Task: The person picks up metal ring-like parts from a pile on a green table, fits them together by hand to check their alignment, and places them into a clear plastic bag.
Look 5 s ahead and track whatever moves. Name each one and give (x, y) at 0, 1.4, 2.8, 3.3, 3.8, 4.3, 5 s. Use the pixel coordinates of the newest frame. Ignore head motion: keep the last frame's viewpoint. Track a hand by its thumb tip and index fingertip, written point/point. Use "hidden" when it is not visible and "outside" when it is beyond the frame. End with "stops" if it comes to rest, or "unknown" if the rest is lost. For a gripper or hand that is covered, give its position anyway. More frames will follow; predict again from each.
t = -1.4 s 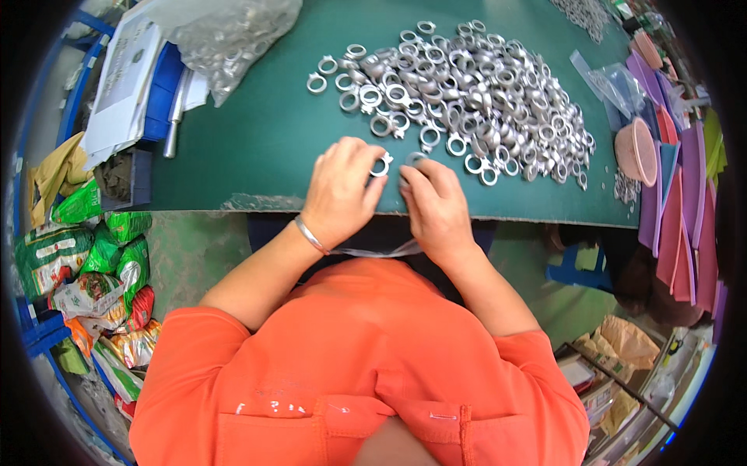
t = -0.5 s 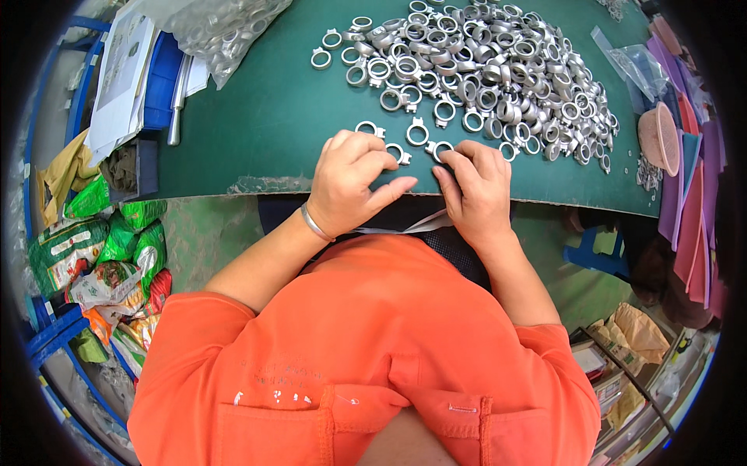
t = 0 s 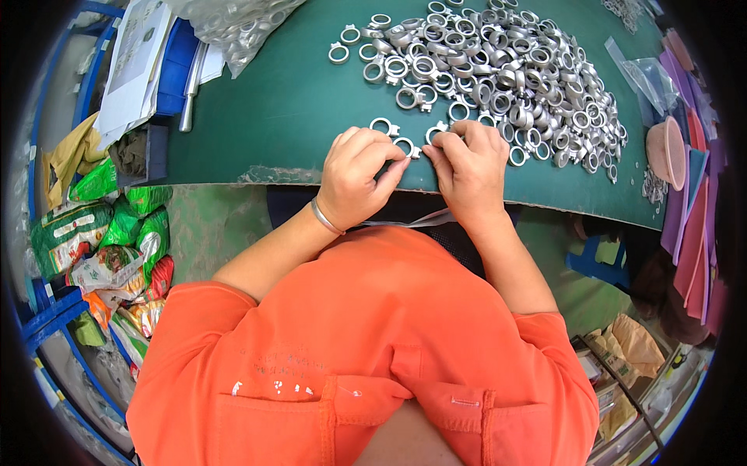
dark mesh bag with white trim: (411, 213) (411, 213) (411, 213) (411, 213) (411, 213) (394, 214) (409, 213)
left hand: (398, 158)/(398, 155) (415, 160)/(420, 150) (415, 160)/(420, 144) outside outside (399, 143)/(410, 127) (369, 236)/(351, 232)
right hand: (431, 149)/(435, 139) (429, 185)/(466, 157) (426, 182)/(447, 171) (486, 162)/(487, 156) (474, 166)/(479, 154) (452, 207)/(447, 200) (462, 246)/(468, 242)

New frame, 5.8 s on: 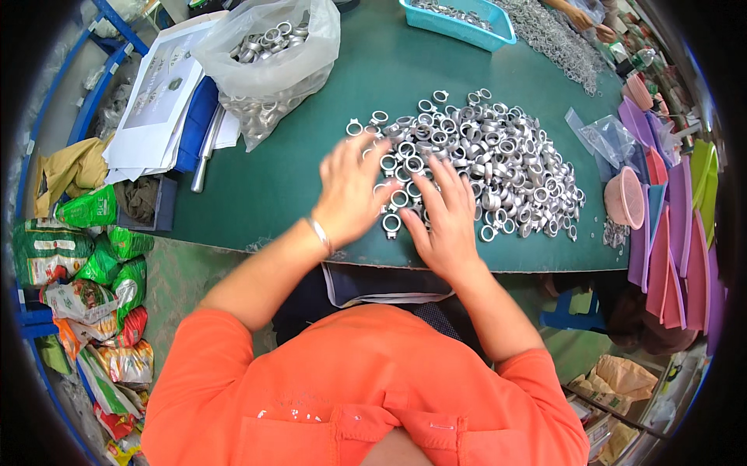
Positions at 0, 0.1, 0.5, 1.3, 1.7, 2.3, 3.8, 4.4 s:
dark mesh bag with white trim: (383, 287) (383, 287) (383, 287) (383, 287) (389, 287) (390, 300) stops
bunch of silver metal rings: (394, 149) (396, 155) (407, 199) (391, 183) stops
silver metal ring: hidden hidden hidden (441, 186) (450, 227) (423, 279) (428, 271) (422, 285)
silver metal ring: hidden hidden hidden hidden (412, 232) (412, 232) (406, 264) (401, 261)
left hand: (395, 187)/(385, 142) (390, 153)/(381, 117) (406, 196)/(388, 146) (396, 244)/(385, 212) (375, 316)/(375, 313) (413, 290)/(414, 285) (398, 272)/(400, 263) (384, 262)/(397, 240)
right hand: (404, 212)/(418, 175) (392, 195)/(408, 154) (417, 205)/(447, 168) (433, 203)/(450, 186) (439, 239)/(456, 218) (425, 283)/(431, 280) (431, 282)/(432, 273) (426, 294)/(428, 286)

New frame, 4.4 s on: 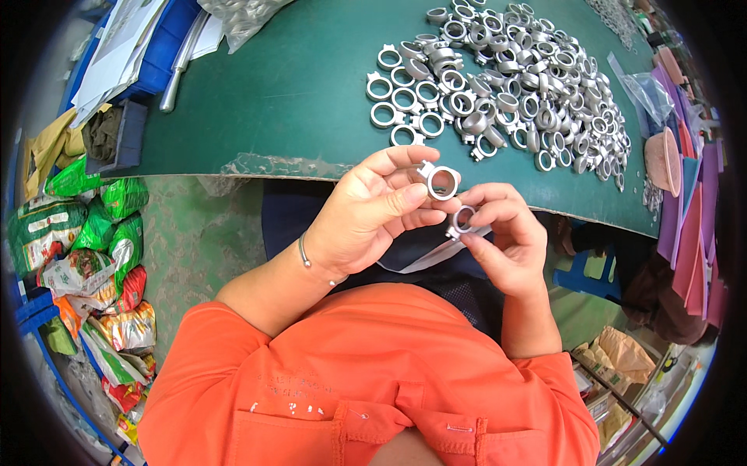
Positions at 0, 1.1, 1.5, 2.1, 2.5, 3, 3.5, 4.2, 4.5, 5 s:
silver metal ring: (463, 220) (486, 191) (482, 208) hidden hidden hidden hidden hidden hidden hidden
silver metal ring: (441, 182) (448, 211) (431, 221) hidden hidden hidden hidden hidden hidden hidden
silver metal ring: (404, 136) (404, 136) (404, 136) (424, 164) (441, 186) hidden hidden hidden hidden hidden
silver metal ring: (489, 171) (489, 171) (489, 171) (483, 163) (494, 204) hidden hidden hidden hidden hidden
silver metal ring: hidden hidden hidden hidden hidden hidden (465, 132) (490, 137) (506, 153) hidden
left hand: (416, 182)/(433, 154) (442, 228)/(451, 194) (418, 230)/(433, 207) (411, 176)/(412, 167) (420, 193)/(423, 187) (399, 150)/(400, 124) (418, 157)/(420, 134) (412, 156)/(412, 135) (411, 149)/(413, 131) (424, 143)/(428, 127)
right hand: (467, 234)/(474, 221) (486, 211)/(491, 198) (469, 222)/(480, 223) (473, 178)/(486, 171) (483, 198)/(483, 185) (454, 174)/(460, 165) (458, 148)/(473, 138) (479, 152)/(494, 144) (495, 169)/(506, 153) (485, 171)/(480, 156)

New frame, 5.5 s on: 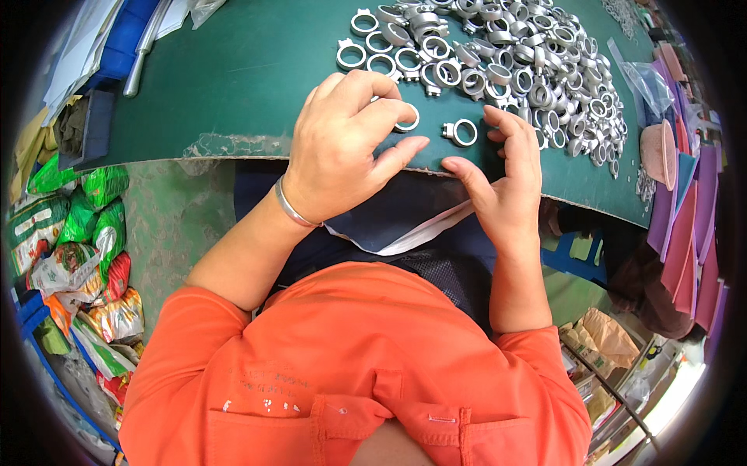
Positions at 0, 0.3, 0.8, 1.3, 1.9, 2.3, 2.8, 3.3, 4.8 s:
silver metal ring: (463, 133) (463, 133) (463, 133) (463, 133) (463, 133) (463, 133) (463, 133) (463, 133) (474, 122)
silver metal ring: hidden hidden (477, 96) (471, 77) (434, 169) (430, 169) (429, 178) (428, 180) (394, 120)
left hand: (407, 141)/(407, 114) (401, 126)/(413, 105) (397, 121)/(406, 99) (397, 121)/(404, 105) (429, 191)/(422, 176) (413, 180)/(421, 162) (410, 179)/(422, 161) (406, 176)/(423, 156) (371, 130)/(374, 119)
right hand: (455, 153)/(485, 114) (462, 116)/(480, 82) (472, 111)/(492, 90) (480, 83)/(487, 67) (435, 162)/(436, 149) (441, 182)/(453, 159) (438, 196)/(445, 171) (431, 203)/(469, 171) (462, 134)/(475, 126)

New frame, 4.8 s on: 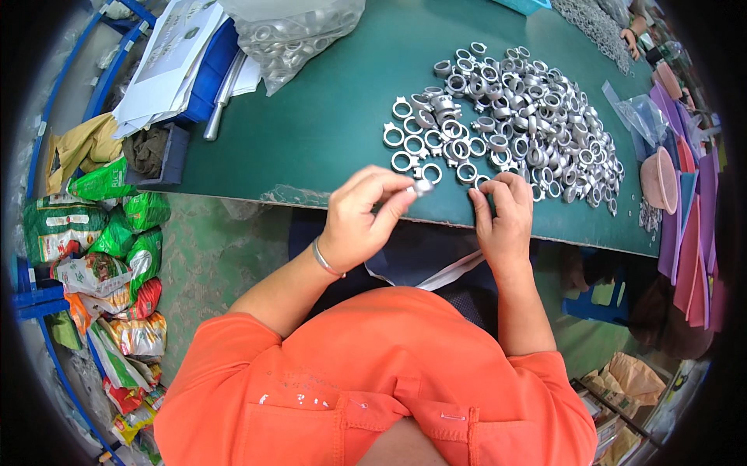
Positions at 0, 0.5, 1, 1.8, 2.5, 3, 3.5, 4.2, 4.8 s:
left hand: (405, 194)/(407, 186) (391, 171)/(392, 159) (388, 171)/(389, 160) (400, 174)/(400, 164) (404, 178)/(404, 168) (400, 177)/(402, 168) (401, 179)/(403, 170) (404, 181)/(406, 169) (401, 182)/(403, 175)
right hand: (474, 194)/(483, 187) (461, 186)/(478, 168) (466, 195)/(498, 178) outside unknown

